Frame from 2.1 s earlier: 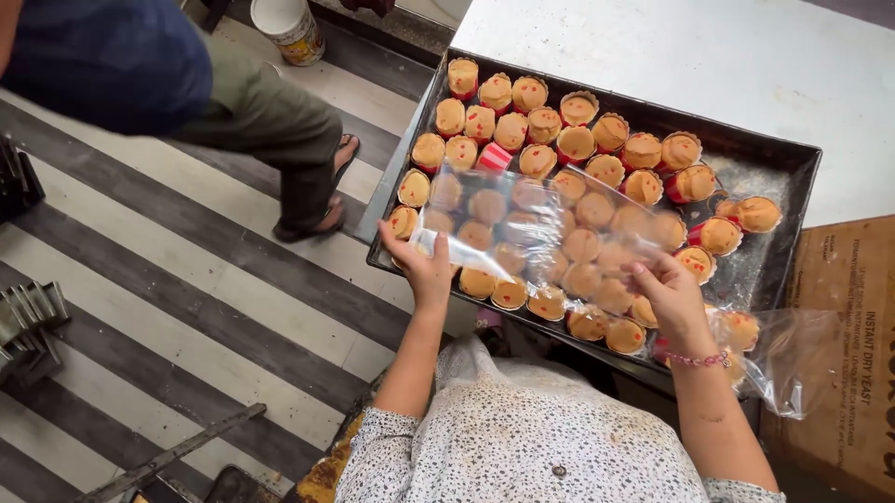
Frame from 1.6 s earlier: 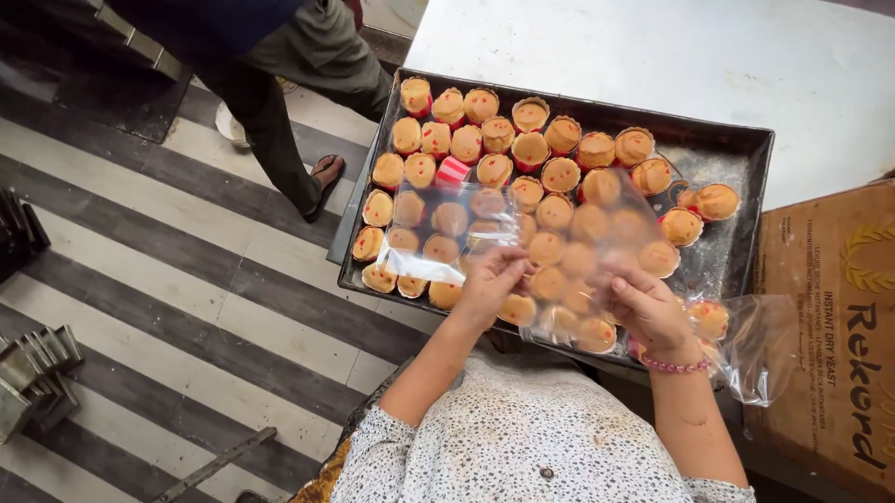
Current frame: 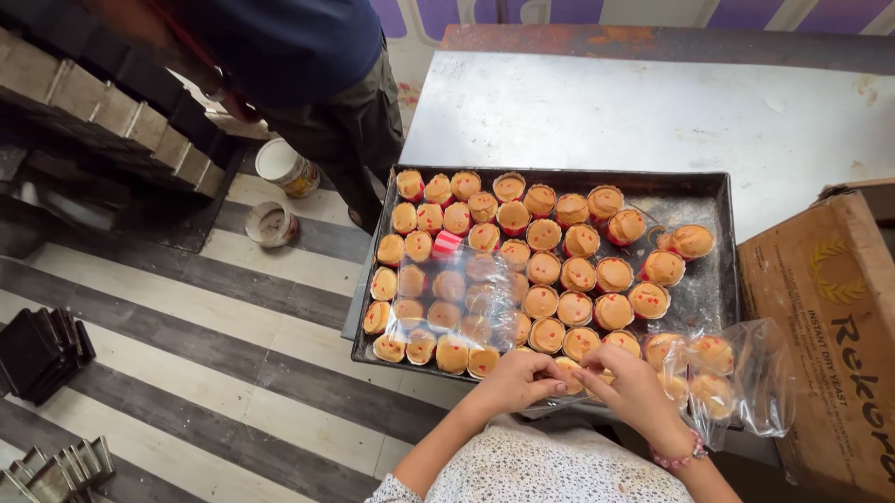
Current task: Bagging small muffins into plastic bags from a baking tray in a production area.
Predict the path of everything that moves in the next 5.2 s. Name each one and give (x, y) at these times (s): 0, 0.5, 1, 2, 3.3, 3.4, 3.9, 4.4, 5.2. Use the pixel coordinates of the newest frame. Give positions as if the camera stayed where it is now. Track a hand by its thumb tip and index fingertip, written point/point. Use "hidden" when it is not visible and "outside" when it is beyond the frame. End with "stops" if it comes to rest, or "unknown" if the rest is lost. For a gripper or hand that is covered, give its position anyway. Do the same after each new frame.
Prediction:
clear plastic bag: (571, 384) (565, 347) (563, 350) (557, 328) (522, 336) (519, 333) (542, 340) (542, 343) (568, 314)
left hand: (563, 387)/(561, 382) (534, 349)/(533, 349) (531, 346)/(532, 355) (545, 360)/(549, 354) (532, 355)/(522, 350) (521, 344)/(510, 345) (514, 335)/(510, 339) (494, 324)/(504, 337) (575, 399)/(578, 388)
right hand: (580, 375)/(586, 360) (576, 372)/(590, 367) (549, 382)/(551, 367) (568, 346)/(572, 350) (539, 356)/(547, 349) (555, 347)/(561, 344) (591, 332)/(585, 325) (591, 325)/(587, 312) (577, 324)/(569, 303)

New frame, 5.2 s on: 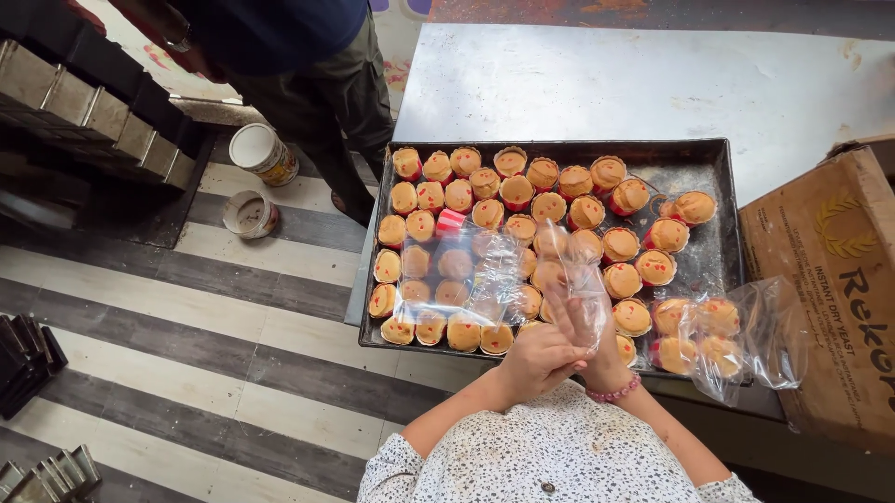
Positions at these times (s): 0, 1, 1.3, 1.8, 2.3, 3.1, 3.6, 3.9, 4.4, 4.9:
clear plastic bag: (573, 286) (476, 288) (476, 283) (476, 282) (485, 277) (522, 248) (558, 250) (567, 246) (555, 271) (705, 295)
muffin in red striped cup: (668, 235) (668, 235) (670, 225) (668, 227) (659, 227) (552, 262) (570, 253) (591, 244) (550, 243) (690, 240)
muffin in red striped cup: (654, 267) (654, 267) (654, 267) (654, 267) (656, 264) (547, 328) (565, 300) (573, 289) (524, 273) (668, 273)
left hand: (585, 367)/(588, 357) (469, 328)/(476, 326) (461, 325)/(466, 324) (459, 325)/(464, 324) (472, 305)/(479, 302) (546, 276)/(552, 272) (548, 308)/(538, 301) (570, 322)/(562, 313) (611, 357)/(597, 343) (515, 324)/(514, 302)
right hand: (581, 297)/(571, 277) (675, 255)/(677, 249) (682, 254)/(684, 248) (669, 254)/(672, 254) (674, 248)/(675, 253) (555, 310)/(550, 298) (589, 286)/(591, 282) (594, 276)/(603, 268) (551, 266)/(560, 263) (691, 262)/(697, 255)

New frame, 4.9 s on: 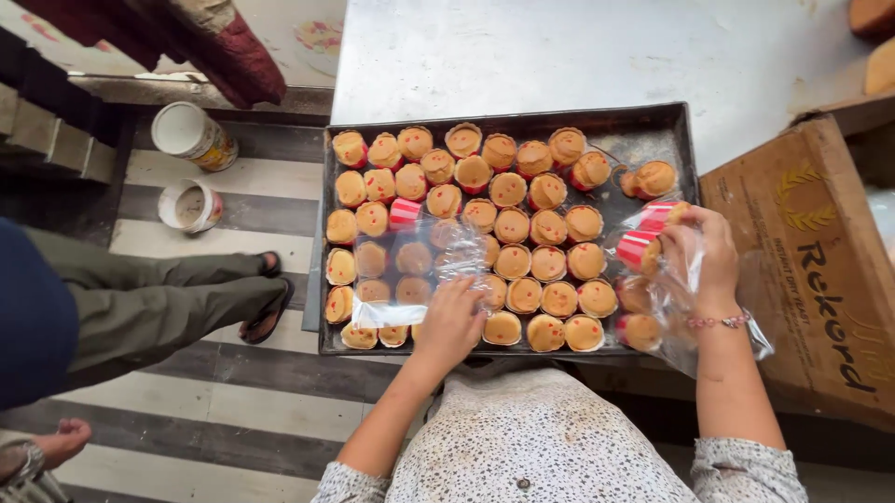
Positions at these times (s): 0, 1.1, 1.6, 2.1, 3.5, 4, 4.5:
clear plastic bag: (678, 272) (693, 262) (677, 242) stops
clear plastic bag: hidden hidden (455, 267) (508, 284) (489, 332) (504, 334) (499, 303)
muffin in red striped cup: (640, 251) (670, 262) (665, 252) stops
left hand: (487, 316)/(484, 293) (440, 314)/(447, 299) (471, 317)/(475, 310) (482, 333)/(468, 300) (500, 316)/(490, 321) (512, 333)/(494, 334) (488, 299)/(475, 318)
right hand: (662, 236)/(669, 229) (687, 244)/(684, 238) (539, 309)/(542, 272) (559, 295)/(552, 297) (516, 323)/(514, 314) (513, 323)/(517, 324) (517, 324)/(516, 312)

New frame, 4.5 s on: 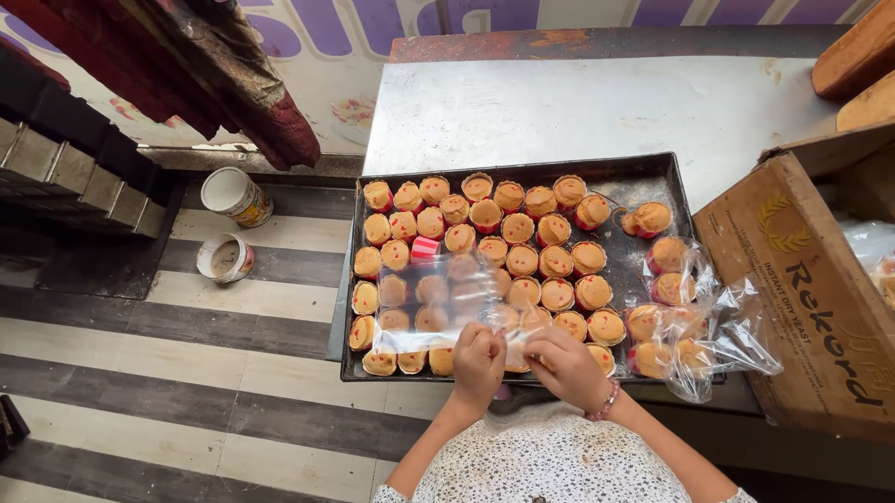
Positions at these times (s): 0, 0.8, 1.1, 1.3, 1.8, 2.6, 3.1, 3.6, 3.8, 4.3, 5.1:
clear plastic bag: (512, 335) (473, 298) (452, 303) (445, 303) (491, 331) (493, 358) (497, 359) (499, 364) (499, 364) (501, 365) (497, 381)
muffin in red striped cup: (650, 219) (650, 219) (634, 218) (629, 219) (557, 311) (535, 348) (538, 349) (543, 353) (544, 353) (553, 348) (560, 353)
left hand: (501, 331)/(489, 349) (473, 333)/(463, 346) (446, 340)/(436, 357) (431, 338)/(423, 353) (495, 328)/(498, 329) (521, 341)/(522, 349) (522, 346)/(523, 347) (527, 344)/(525, 352) (526, 345)/(524, 354) (524, 346)/(525, 356) (505, 355)/(506, 364)
right hand: (529, 355)/(528, 344) (578, 297)/(566, 284) (625, 233)/(625, 198) (628, 242)/(627, 204) (564, 338)/(559, 289) (525, 368)/(535, 339) (529, 366)/(537, 342) (533, 373)/(535, 354) (535, 373)/(534, 353) (540, 364)/(552, 347) (560, 360)/(559, 341)

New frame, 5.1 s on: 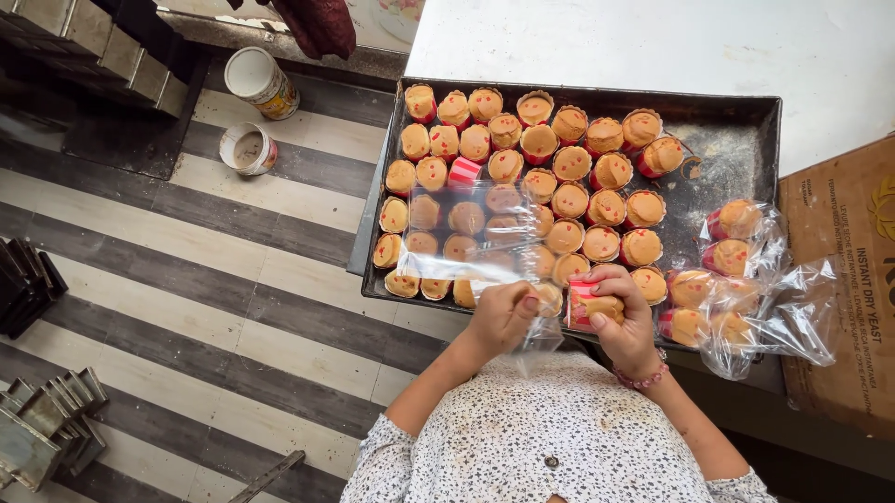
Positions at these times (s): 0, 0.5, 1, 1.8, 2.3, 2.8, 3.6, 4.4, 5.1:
clear plastic bag: (520, 324) (281, 323) (360, 356) (359, 338) (414, 241) (456, 266) (446, 285) stops
muffin in red striped cup: (594, 307) (592, 305) (618, 314) (634, 311) (683, 227) (678, 193) (672, 200) stops
left hand: (534, 300)/(531, 308) (342, 307)/(329, 320) (386, 319)/(372, 330) (397, 335)/(376, 314) (410, 273)/(405, 254) (435, 285)/(418, 260) (414, 304)/(414, 295) (414, 297)/(411, 287) (420, 291)/(417, 284)
right hand: (592, 313)/(595, 294) (591, 315)/(592, 295) (622, 325)/(625, 304) (638, 315)/(645, 302) (664, 239)/(699, 201) (682, 187)/(695, 168) (693, 195)/(684, 188) (685, 178)/(678, 178) (673, 176)/(676, 176)

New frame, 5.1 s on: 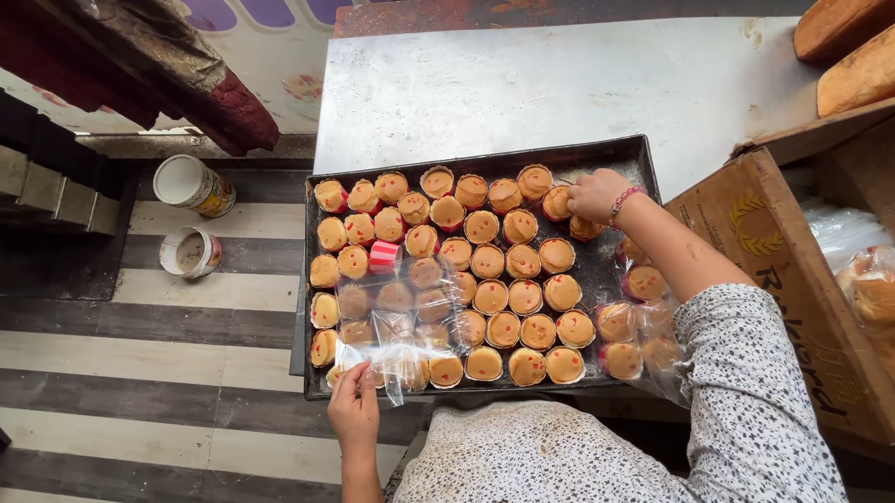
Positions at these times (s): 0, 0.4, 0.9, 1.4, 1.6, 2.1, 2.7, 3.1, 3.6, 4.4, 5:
clear plastic bag: (394, 352) (399, 352) (431, 299) (457, 306) (476, 304) (523, 305) (546, 303) (628, 198) (607, 246) (646, 259) (645, 279)
muffin in red striped cup: (586, 225) (588, 229) (539, 371) (490, 377) (488, 344) (514, 327) (517, 281) (617, 206) (598, 253) (620, 275) (641, 295)
muffin in red striped cup: (559, 203) (561, 205) (501, 329) (476, 333) (491, 316) (540, 294) (545, 265) (622, 166) (583, 215) (641, 241) (632, 261)
left hand: (368, 371)/(365, 363) (369, 364)/(367, 357) (428, 312)/(425, 298) (490, 362)/(485, 354) (498, 378)/(493, 372) (498, 388)/(493, 384) (545, 412)/(540, 405) (438, 394)/(427, 377) (399, 389)/(384, 377) (438, 375)/(429, 356) (446, 372)/(440, 349)
right hand: (584, 209)/(586, 208) (585, 211)/(586, 212) (542, 342)/(530, 334) (501, 355)/(498, 348) (507, 342)/(506, 335) (541, 320)/(560, 309) (543, 286)/(564, 277) (631, 189)/(632, 189) (591, 218)/(594, 214) (615, 270)/(617, 268) (662, 258)/(650, 257)

